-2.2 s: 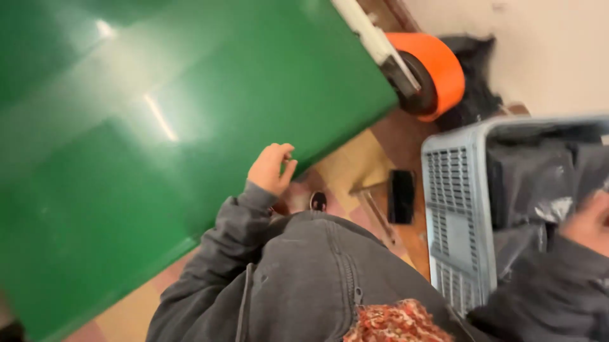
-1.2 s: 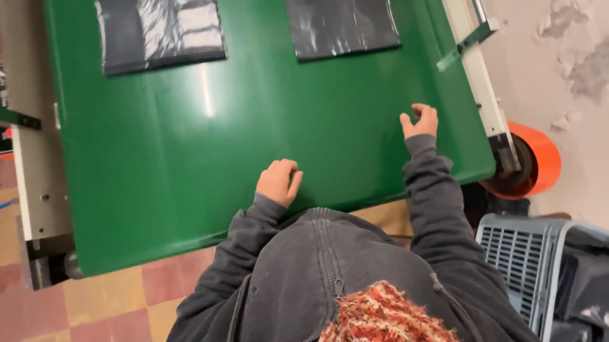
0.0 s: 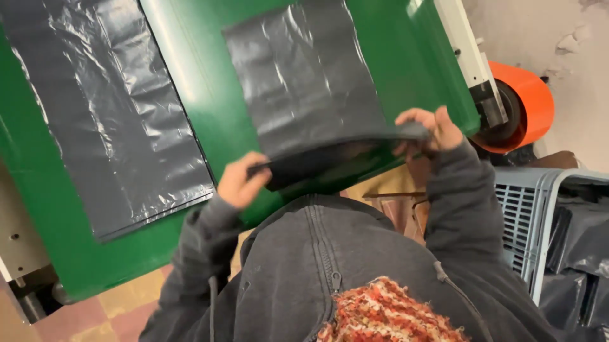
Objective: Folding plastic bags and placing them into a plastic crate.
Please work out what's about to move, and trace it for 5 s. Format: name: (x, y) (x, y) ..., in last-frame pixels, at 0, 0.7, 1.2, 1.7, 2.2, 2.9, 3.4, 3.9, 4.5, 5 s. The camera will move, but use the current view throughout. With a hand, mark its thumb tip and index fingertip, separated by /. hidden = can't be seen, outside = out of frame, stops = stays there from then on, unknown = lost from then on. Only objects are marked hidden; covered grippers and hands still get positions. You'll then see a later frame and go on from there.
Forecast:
dark gray plastic bag: (309, 109) (319, 96) (315, 96) (336, 97) (350, 93) (327, 117) stops
dark gray plastic bag: (109, 109) (109, 109) (109, 109) (109, 109) (109, 109) outside outside (37, 119) (58, 47) outside
left hand: (267, 173)/(268, 166) (256, 57)/(245, 55) (225, 87)/(272, 84) (298, 143)/(296, 139) (327, 89)/(317, 91) (215, 191)/(177, 165) (181, 193)/(173, 185) (96, 97)/(92, 94) (90, 45)/(51, 36) (58, 130)/(84, 115)
right hand: (441, 110)/(397, 124) (334, 34)/(336, 2) (363, 79)/(359, 71) (341, 142)/(330, 115) (369, 103)/(361, 96) (249, 160)/(241, 137) (210, 179)/(200, 171) (229, 67)/(236, 63) (193, 22)/(187, 1) (211, 112)/(198, 109)

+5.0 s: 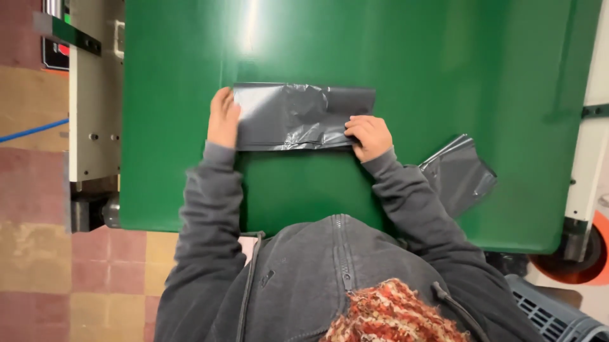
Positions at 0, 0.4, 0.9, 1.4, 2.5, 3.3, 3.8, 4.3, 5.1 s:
dark gray plastic bag: (461, 175) (461, 175) (461, 175) (481, 202) outside hidden hidden hidden hidden
dark gray plastic bag: (303, 117) (312, 145) (338, 150) (497, 206) outside hidden hidden hidden hidden
dark gray plastic bag: hidden hidden hidden hidden hidden hidden hidden outside (456, 68)
left hand: (227, 100)/(241, 90) (273, 178)/(268, 174) (317, 135)/(298, 124) (465, 181)/(455, 172) outside (523, 318)/(535, 315) (495, 269)/(480, 261) (370, 169)/(365, 171) (403, 162)/(412, 133)
right hand: (354, 137)/(349, 131) (302, 192)/(290, 169) (348, 162)/(342, 154) (509, 200)/(533, 195) outside outside outside (475, 169)/(484, 161) (478, 131)/(510, 130)

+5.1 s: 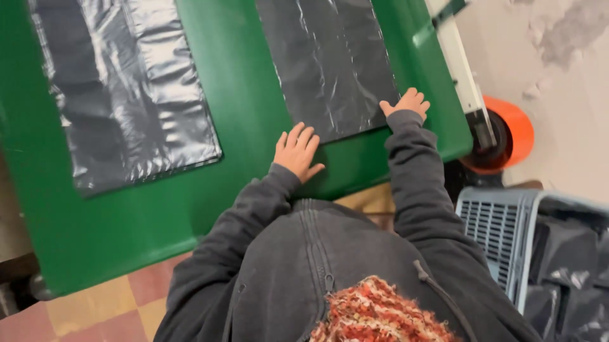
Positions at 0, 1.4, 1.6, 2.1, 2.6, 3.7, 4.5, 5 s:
dark gray plastic bag: (328, 62) (296, 71) (298, 62) (304, 75) (318, 79) (330, 87) stops
dark gray plastic bag: (126, 87) (126, 87) (126, 87) (126, 87) (126, 87) (112, 125) (139, 109) (170, 70)
left hand: (320, 167)/(315, 138) (226, 27)/(214, 25) (246, 28)/(224, 8) (209, 65)/(249, 61) (283, 128)/(281, 120) (235, 165)/(199, 137) (124, 220)/(121, 212) (59, 38)/(46, 40)
right hand: (384, 102)/(412, 90) (327, 13)/outside (326, 11)/outside (361, 83)/(355, 77) (350, 101)/(344, 90) (285, 137)/(282, 117) (255, 168)/(250, 160) outside

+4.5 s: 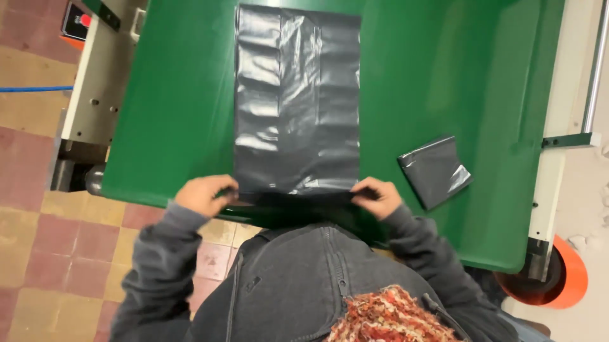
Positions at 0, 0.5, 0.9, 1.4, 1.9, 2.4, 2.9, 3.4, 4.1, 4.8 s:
dark gray plastic bag: (434, 172) (434, 172) (434, 172) (434, 172) (434, 172) (434, 172) (445, 155) (418, 158) outside hidden
dark gray plastic bag: (298, 106) (310, 81) (306, 75) (306, 114) (313, 138) (320, 125) (460, 151) (432, 157) outside hidden
left hand: (234, 189)/(235, 181) (252, 28)/(241, 25) (273, 43)/(266, 41) (251, 118)/(237, 91) (290, 166)/(289, 161) (305, 117)/(289, 110) (433, 129)/(419, 123) (411, 145)/(405, 130) (506, 277)/(525, 265) (447, 239)/(446, 228)
right hand: (357, 196)/(356, 187) (356, 33)/(365, 22) (344, 38)/(349, 26) (349, 138)/(344, 129) (306, 182)/(295, 170) (329, 142)/(328, 143) (467, 155)/(491, 153) (434, 160)/(467, 141) outside outside

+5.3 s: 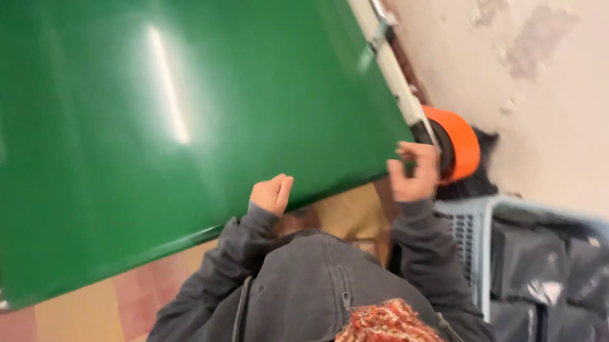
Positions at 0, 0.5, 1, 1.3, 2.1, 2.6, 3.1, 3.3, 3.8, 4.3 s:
dark gray plastic bag: hidden (287, 3) (287, 3) (308, 107) (283, 104) (285, 93) (286, 95) (291, 105) (310, 119) (328, 138)
left hand: (290, 179)/(283, 189) (278, 179)/(272, 177) (302, 198)/(299, 173) (307, 204)/(299, 168) (226, 82)/(222, 80) (236, 53)/(217, 39) (216, 79)/(254, 81) (210, 90)/(249, 91) (277, 165)/(273, 160) (308, 130)/(298, 129)
right hand: (396, 161)/(405, 147) (368, 112)/(384, 101) (367, 122)/(391, 114) (366, 149)/(391, 141) (370, 58)/(335, 73) (309, 49)/(317, 23) (322, 58)/(322, 51) (344, 112)/(337, 106) (307, 162)/(299, 141) (342, 155)/(338, 149)

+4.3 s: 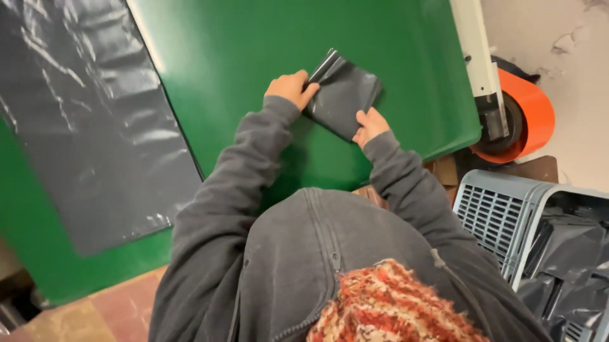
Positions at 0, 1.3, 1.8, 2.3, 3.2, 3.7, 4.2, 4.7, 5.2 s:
dark gray plastic bag: (341, 95) (323, 86) (323, 86) (323, 86) (323, 86) (323, 86) (322, 79) (311, 92) (283, 119)
dark gray plastic bag: (93, 119) (112, 122) (123, 69) (99, 71) (146, 116) (175, 103) (312, 73) (310, 87) (291, 116)
left hand: (318, 87)/(305, 86) (100, 235)/(95, 224) outside outside/(48, 62) (128, 158)/(133, 151) (141, 102)/(113, 98) (282, 49)/(268, 48) (302, 73)/(283, 61) (288, 112)/(283, 99)
right hand: (357, 114)/(352, 106) (227, 166)/(226, 162) outside (101, 10)/outside (163, 168)/(143, 161) (196, 112)/(197, 116) (332, 72)/(361, 56) (335, 89)/(358, 66) (311, 117)/(331, 66)

